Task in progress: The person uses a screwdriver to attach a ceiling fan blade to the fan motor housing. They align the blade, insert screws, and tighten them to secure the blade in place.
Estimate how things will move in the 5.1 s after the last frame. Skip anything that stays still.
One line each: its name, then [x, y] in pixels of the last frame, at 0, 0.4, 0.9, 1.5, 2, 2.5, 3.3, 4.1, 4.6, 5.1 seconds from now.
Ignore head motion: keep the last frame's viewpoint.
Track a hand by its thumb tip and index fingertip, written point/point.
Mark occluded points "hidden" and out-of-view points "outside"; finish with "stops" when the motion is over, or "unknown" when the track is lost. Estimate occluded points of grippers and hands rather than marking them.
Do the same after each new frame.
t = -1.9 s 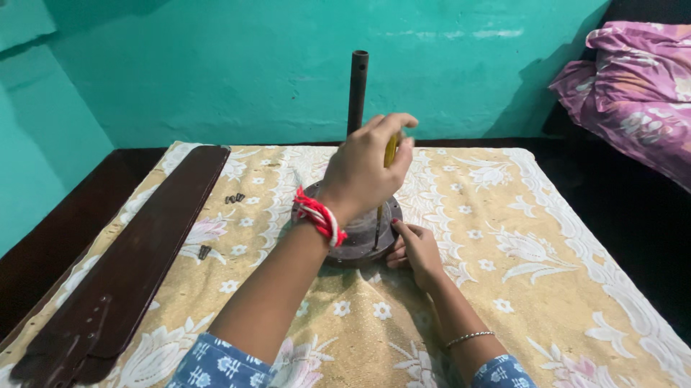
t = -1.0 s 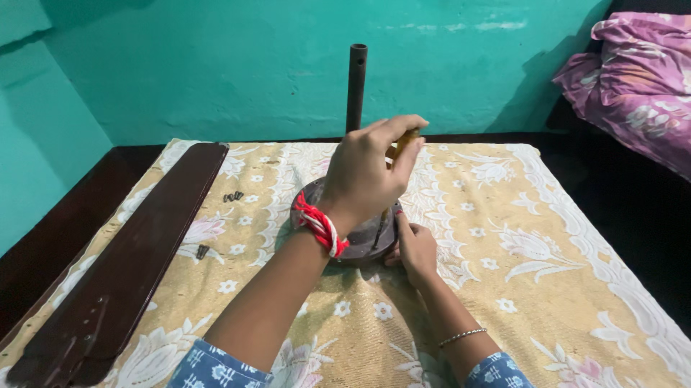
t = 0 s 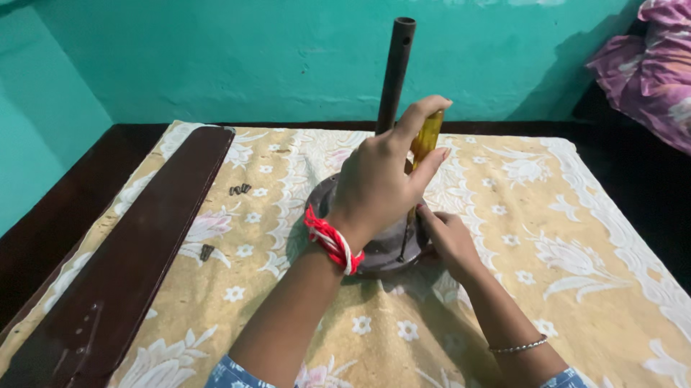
yellow-handled screwdriver: [418, 164] [390, 154] [397, 153] [389, 164] [386, 168] [328, 137] [349, 156] [324, 285] stops
small dark screw: [401, 260] [401, 260] [401, 260] [392, 253] [393, 250] hidden hidden [260, 215] [249, 196] [249, 205]
left hand: [445, 153]/[442, 99] [404, 150]/[390, 94] [408, 150]/[397, 96] [410, 153]/[397, 98] [410, 161]/[395, 95] [336, 96]/[280, 45] [366, 137]/[341, 79] [268, 221]/[258, 213] [240, 202]/[239, 185] [242, 210]/[242, 209]
right hand: [423, 208]/[417, 226] [413, 167]/[402, 175] [390, 230]/[398, 211] [400, 255]/[400, 242] [403, 258]/[401, 246] [404, 235]/[387, 232] [385, 173]/[369, 157] [261, 220]/[258, 209] [249, 189]/[253, 189] [249, 201]/[254, 199]

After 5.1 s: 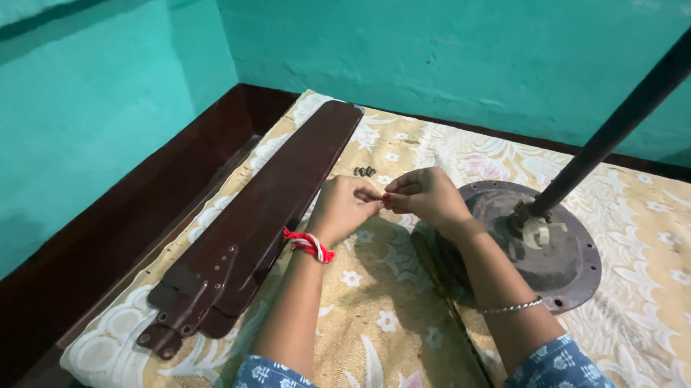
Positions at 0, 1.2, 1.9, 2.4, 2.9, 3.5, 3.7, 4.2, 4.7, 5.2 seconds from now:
fan motor housing with downrod: [523, 239] [523, 239] [523, 239] [523, 239] [523, 239] [515, 243] [506, 241] [504, 241] [506, 251] [512, 255]
small dark screw: [383, 199] [377, 195] [369, 172] [362, 182] stops
left hand: [381, 205]/[380, 203] [347, 191]/[347, 184] [339, 189]/[346, 181] [351, 182]/[355, 176] [393, 192]/[383, 173] [459, 217]/[447, 196] [449, 215]/[438, 202] [444, 217]/[438, 209] [431, 222]/[427, 209] [446, 233]/[439, 211]
right hand: [389, 197]/[390, 194] [384, 196]/[377, 186] [380, 174]/[372, 162] [385, 185]/[379, 173] [565, 236]/[554, 225] [580, 249]/[561, 245] [580, 249]/[562, 243] [580, 259]/[555, 260] [568, 266]/[552, 292] [576, 261]/[551, 271]

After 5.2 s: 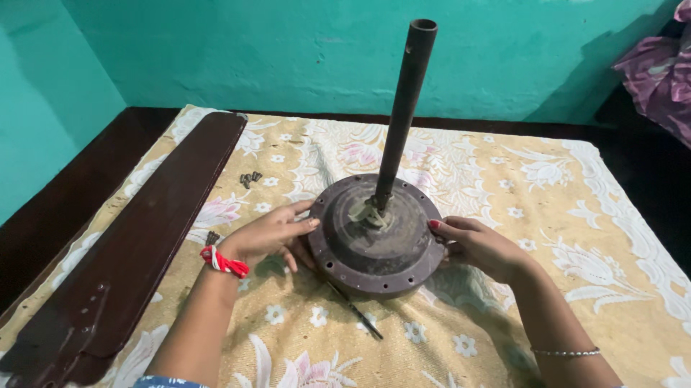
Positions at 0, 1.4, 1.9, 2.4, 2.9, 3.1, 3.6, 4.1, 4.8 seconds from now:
yellow-handled screwdriver: [344, 299] [311, 287] [297, 238] [320, 230] [333, 210] [399, 227] [438, 200] [428, 190] [500, 186]
left hand: [317, 222]/[317, 201] [284, 247]/[295, 235] [256, 209]/[259, 197] [284, 189]/[288, 173] [292, 139]/[309, 144] [422, 162]/[430, 162] [472, 205]/[478, 152] [432, 201]/[444, 159] [404, 201]/[386, 172]
right hand: [437, 222]/[425, 236] [441, 222]/[449, 188] [445, 226]/[447, 207] [440, 226]/[445, 205] [453, 228]/[461, 213] [456, 228]/[464, 214] [465, 220]/[467, 212] [443, 191]/[437, 194] [537, 153]/[540, 133]

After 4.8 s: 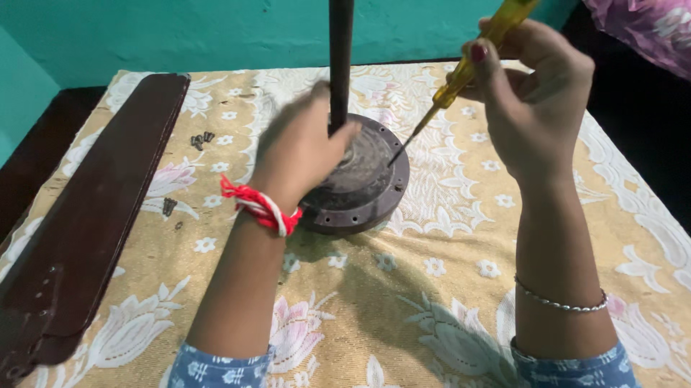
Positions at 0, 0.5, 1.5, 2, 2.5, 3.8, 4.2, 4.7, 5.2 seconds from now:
yellow-handled screwdriver: [448, 92] [438, 109] [444, 104] [447, 103] [450, 101] [428, 104] [425, 121] [422, 142] [417, 140]
fan motor housing with downrod: [343, 170] [345, 168] [344, 170] [343, 169] [344, 169] [322, 195] [322, 195] [350, 200] [358, 199]
left hand: [357, 126]/[337, 99] [345, 135]/[333, 123] [346, 136]/[336, 124] [346, 136]/[336, 123] [346, 134]/[337, 121] [411, 75]/outside [483, 87]/[443, 75] [426, 111]/[440, 96] [425, 132]/[414, 113]
right hand: [475, 40]/[478, 19] [447, 64]/[453, 46] [451, 55]/[467, 39] [453, 54]/[475, 39] [456, 50]/[477, 42] [421, 69]/[448, 62] [415, 131]/[410, 126] [406, 182]/[392, 183] [405, 186]/[395, 194]

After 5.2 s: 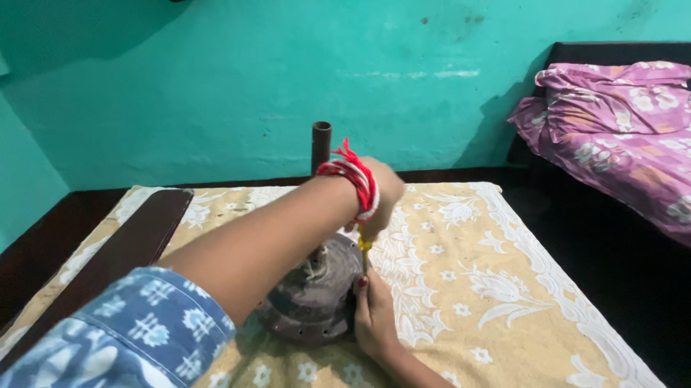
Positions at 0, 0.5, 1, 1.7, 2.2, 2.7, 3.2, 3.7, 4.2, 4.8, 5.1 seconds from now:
yellow-handled screwdriver: [365, 241] [380, 227] [372, 219] [389, 201] [365, 180] [375, 186] [378, 201] [397, 202] [387, 200] [382, 196] [373, 217]
fan motor housing with downrod: [313, 286] [315, 285] [313, 267] [306, 268] stops
left hand: [369, 236]/[363, 221] [409, 197]/[389, 189] [395, 188]/[388, 171] [408, 191]/[393, 183] [380, 166]/[361, 157] [393, 177]/[380, 154] [396, 182]/[400, 167] [415, 189]/[432, 165] [409, 186]/[400, 182] [409, 188]/[401, 175] [389, 188]/[387, 168]
right hand: [362, 278]/[355, 285] [366, 268]/[355, 277] [359, 274]/[358, 269] [371, 254]/[372, 251] [355, 239]/[353, 229] [368, 243]/[367, 238] [367, 251]/[365, 245] [372, 245]/[376, 235] [364, 246]/[367, 225] [367, 245]/[369, 239] [364, 247]/[362, 244]

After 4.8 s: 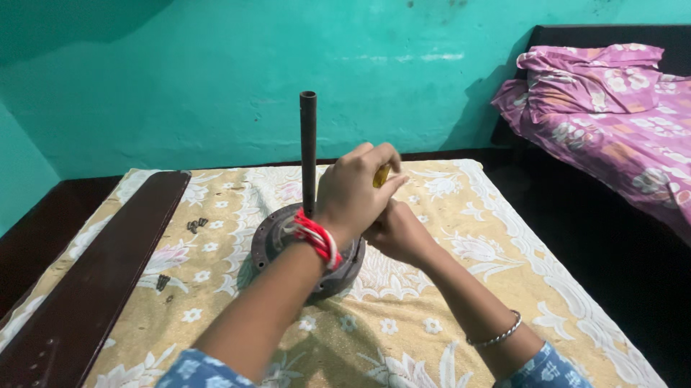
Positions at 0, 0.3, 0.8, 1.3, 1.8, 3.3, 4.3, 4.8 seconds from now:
yellow-handled screwdriver: [379, 181] [371, 202] [367, 205] [371, 206] [370, 191] [375, 191] [371, 184] [368, 203]
left hand: [405, 174]/[398, 162] [386, 174]/[384, 155] [385, 173]/[379, 157] [393, 169]/[383, 149] [379, 171]/[383, 141] [383, 181]/[388, 150] [388, 175]/[390, 153] [384, 182]/[379, 159]
right hand: [366, 228]/[367, 222] [363, 230]/[361, 227] [362, 234]/[357, 234] [359, 242]/[353, 239] [362, 217]/[359, 209] [368, 225]/[371, 224] [366, 226]/[360, 221] [360, 231]/[356, 227]

